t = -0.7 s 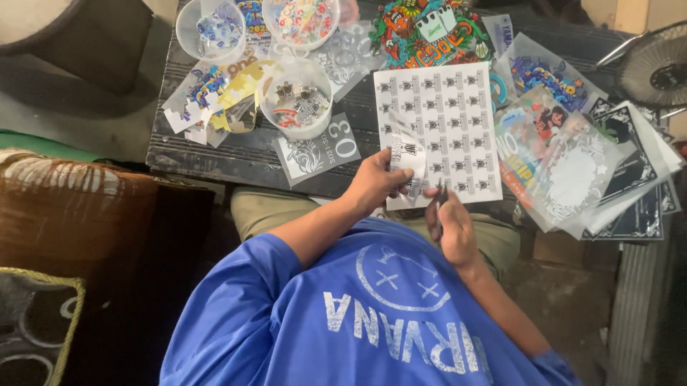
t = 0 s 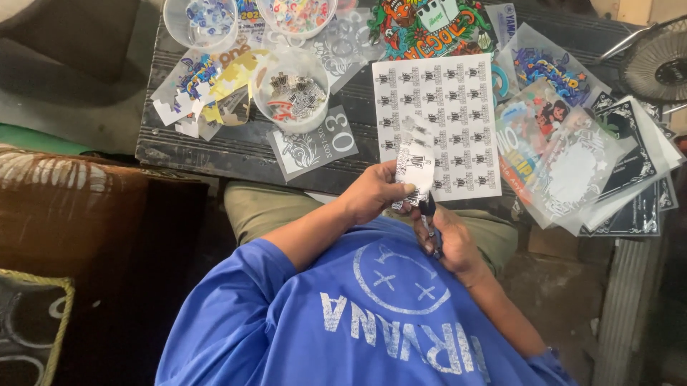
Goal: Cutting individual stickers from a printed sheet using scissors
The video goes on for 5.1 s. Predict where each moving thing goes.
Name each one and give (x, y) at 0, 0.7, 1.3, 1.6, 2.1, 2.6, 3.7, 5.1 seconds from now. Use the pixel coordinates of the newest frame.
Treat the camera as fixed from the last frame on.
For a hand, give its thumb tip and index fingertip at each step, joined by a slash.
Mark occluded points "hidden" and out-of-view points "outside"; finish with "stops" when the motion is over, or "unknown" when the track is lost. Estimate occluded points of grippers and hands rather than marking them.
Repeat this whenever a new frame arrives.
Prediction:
printed sticker strip: (414, 166) (411, 161) (412, 152) (411, 151) (411, 148) (410, 151) (414, 156) (408, 132)
left hand: (417, 188)/(419, 179) (423, 199)/(422, 193) (426, 188)/(426, 181) (426, 187)/(425, 179) (425, 187)/(425, 179) (423, 189)/(423, 183) (418, 193)/(422, 188) (395, 179)/(399, 170)

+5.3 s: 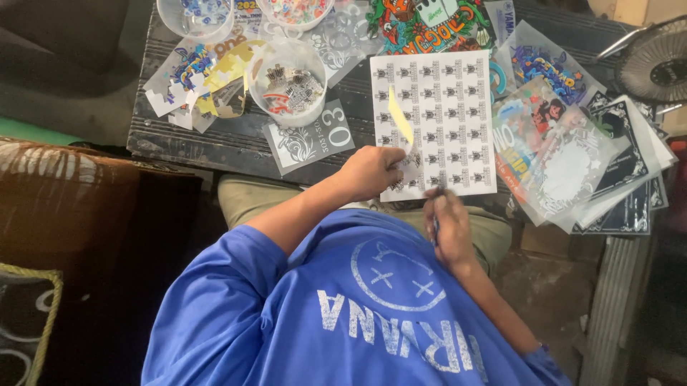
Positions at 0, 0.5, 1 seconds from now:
printed sticker strip: (404, 131) (457, 156) (413, 147)
small dark snip scissors: (436, 218) (456, 189) (443, 200)
left hand: (394, 174)/(402, 162) (412, 179)/(410, 178) (394, 166)/(394, 167)
right hand: (440, 195)/(425, 196) (440, 177)/(447, 180) (457, 184)/(428, 182)

